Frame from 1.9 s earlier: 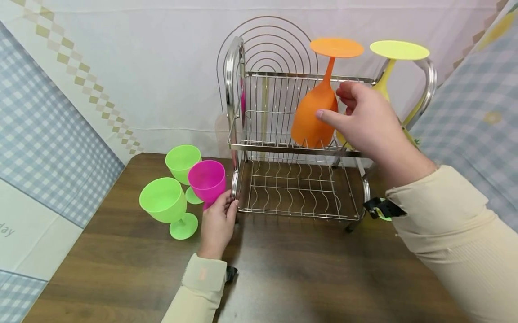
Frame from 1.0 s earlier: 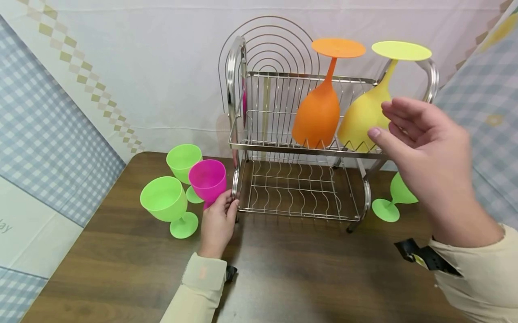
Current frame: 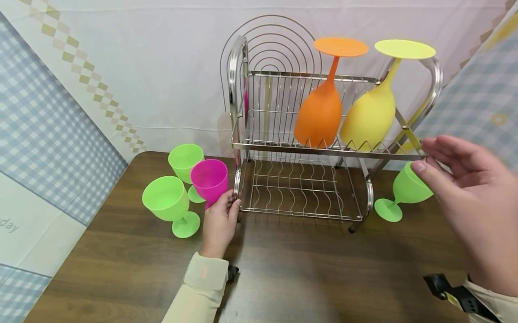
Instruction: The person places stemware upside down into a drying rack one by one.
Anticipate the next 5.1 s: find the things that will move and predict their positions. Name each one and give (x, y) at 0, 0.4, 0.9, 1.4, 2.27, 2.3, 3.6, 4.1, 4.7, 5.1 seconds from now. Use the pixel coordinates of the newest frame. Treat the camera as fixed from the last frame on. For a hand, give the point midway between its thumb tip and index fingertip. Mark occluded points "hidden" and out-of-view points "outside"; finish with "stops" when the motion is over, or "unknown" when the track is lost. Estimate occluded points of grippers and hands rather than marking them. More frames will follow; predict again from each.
right hand: (426, 153) (427, 165) (422, 176) (416, 184) (428, 194) (428, 194) (414, 186) (414, 184) (422, 189) (420, 194)

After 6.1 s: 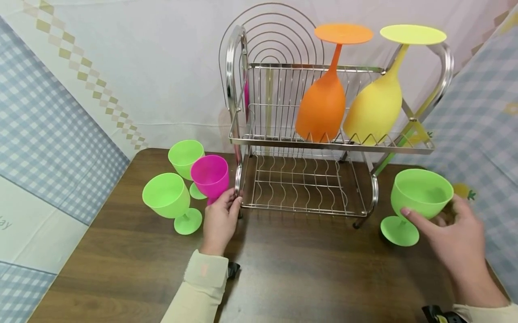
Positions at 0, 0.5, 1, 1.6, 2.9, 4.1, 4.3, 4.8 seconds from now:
green long-stemmed plastic wine glass: (416, 200) (405, 209) (390, 216) (362, 226) (331, 237) (327, 228) (328, 227) (331, 227)
left hand: (243, 194) (240, 189) (243, 188) (268, 200) (302, 228) stops
right hand: (420, 197) (411, 205) (394, 212) (360, 226) (320, 239) (328, 236) (342, 238) (339, 234)

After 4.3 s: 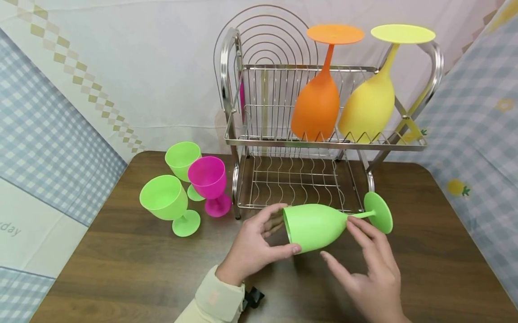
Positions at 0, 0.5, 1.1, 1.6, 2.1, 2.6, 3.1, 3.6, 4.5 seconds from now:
green long-stemmed plastic wine glass: (325, 225) (328, 225) (330, 227) (330, 227) (333, 226) (333, 232) (334, 237) (330, 241) (325, 236)
left hand: (296, 226) (298, 226) (299, 227) (301, 229) (303, 231) (286, 215) (245, 189) (240, 192) (240, 194)
right hand: (338, 236) (335, 232) (331, 225) (332, 225) (333, 225) (334, 230) (334, 236) (329, 244) (326, 237)

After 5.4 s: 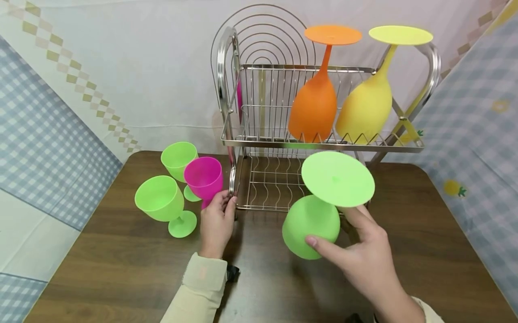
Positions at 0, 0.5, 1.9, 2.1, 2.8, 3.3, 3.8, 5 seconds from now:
green long-stemmed plastic wine glass: (316, 216) (315, 195) hidden (312, 137) (306, 119) (300, 101) (288, 90) (268, 78)
right hand: (318, 217) (314, 197) unknown

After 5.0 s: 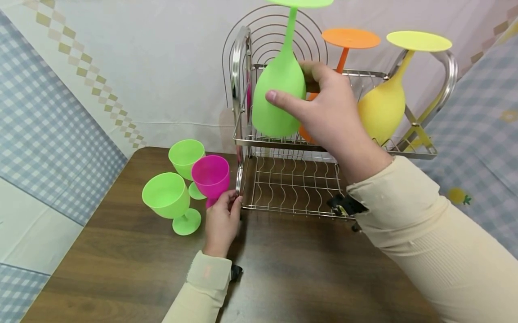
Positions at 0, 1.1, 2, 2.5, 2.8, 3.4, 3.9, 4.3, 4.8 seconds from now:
green long-stemmed plastic wine glass: (282, 79) (277, 79) (271, 94) stops
right hand: (281, 79) (276, 80) (274, 93) (273, 97) (275, 96) (315, 108) (431, 168) (402, 196) (375, 202)

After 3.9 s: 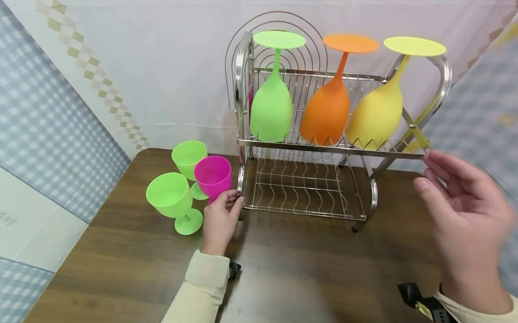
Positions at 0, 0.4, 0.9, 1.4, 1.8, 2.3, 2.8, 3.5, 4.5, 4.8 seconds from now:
magenta plastic goblet: (215, 180) (215, 180) (215, 180) (213, 177) (215, 178) (219, 178) (229, 183) (279, 203) (310, 218) (315, 218)
left hand: (243, 195) (236, 195) (221, 197) (212, 179) (212, 178) (214, 178) (224, 181) (270, 198) (302, 216) (302, 219)
right hand: (427, 168) (400, 197) (374, 203) stops

